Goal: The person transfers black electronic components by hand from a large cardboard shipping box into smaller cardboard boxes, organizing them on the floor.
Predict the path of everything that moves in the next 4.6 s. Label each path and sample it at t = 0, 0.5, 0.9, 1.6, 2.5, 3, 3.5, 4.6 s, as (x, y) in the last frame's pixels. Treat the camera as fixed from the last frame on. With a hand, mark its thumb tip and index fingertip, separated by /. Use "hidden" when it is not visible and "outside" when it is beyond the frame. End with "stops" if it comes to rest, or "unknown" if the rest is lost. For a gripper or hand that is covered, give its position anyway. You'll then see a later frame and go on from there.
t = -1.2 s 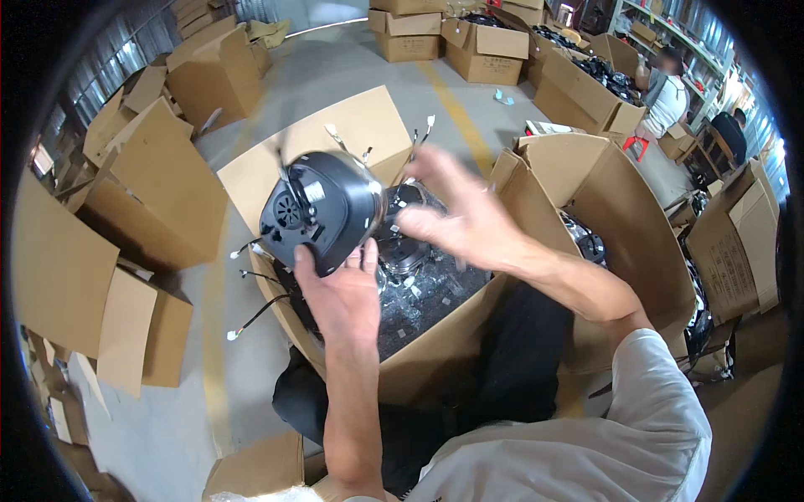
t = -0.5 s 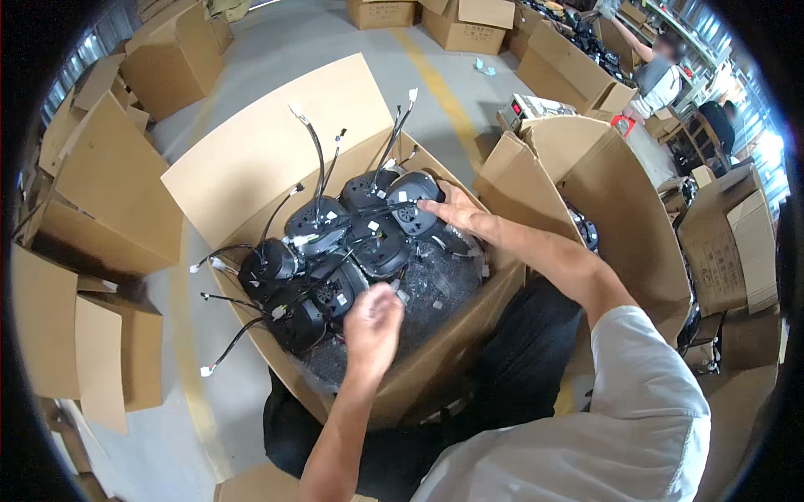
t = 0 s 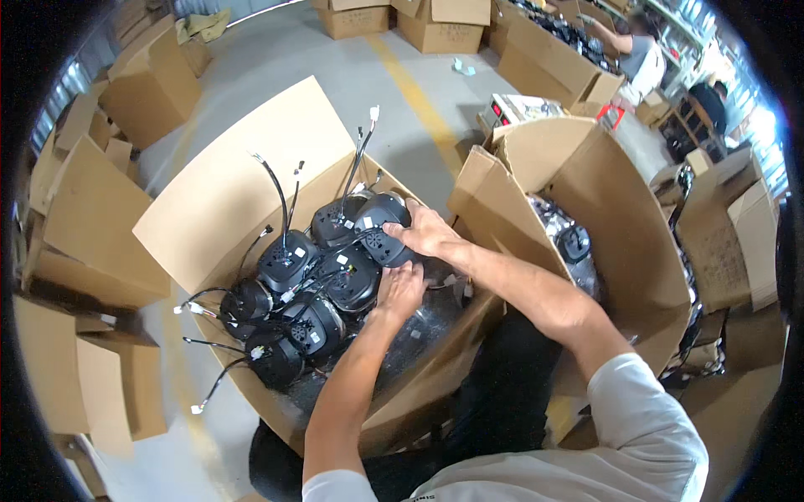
black round electronic component with cable: (386, 230) (393, 237) (398, 243) stops
black round electronic component with cable: hidden (593, 240) (594, 237) (576, 312) (611, 478) (461, 474) (322, 391) (340, 391)
black component with chrome rim: hidden hidden (539, 293) (532, 306) (495, 390) hidden hidden hidden
left hand: (421, 283)/(417, 266) (402, 280)/(389, 250) (453, 370)/(446, 327) (455, 354)/(446, 322) (458, 379)/(471, 344) (436, 389)/(417, 348) (305, 403)/(287, 372) (410, 389)/(389, 378)
right hand: (391, 226)/(405, 212) (388, 210)/(391, 208) (560, 225)/(571, 214) (544, 295)/(548, 298) (645, 288)/(610, 310) (287, 444)/(293, 408) (330, 396)/(323, 337) (523, 278)/(529, 260)

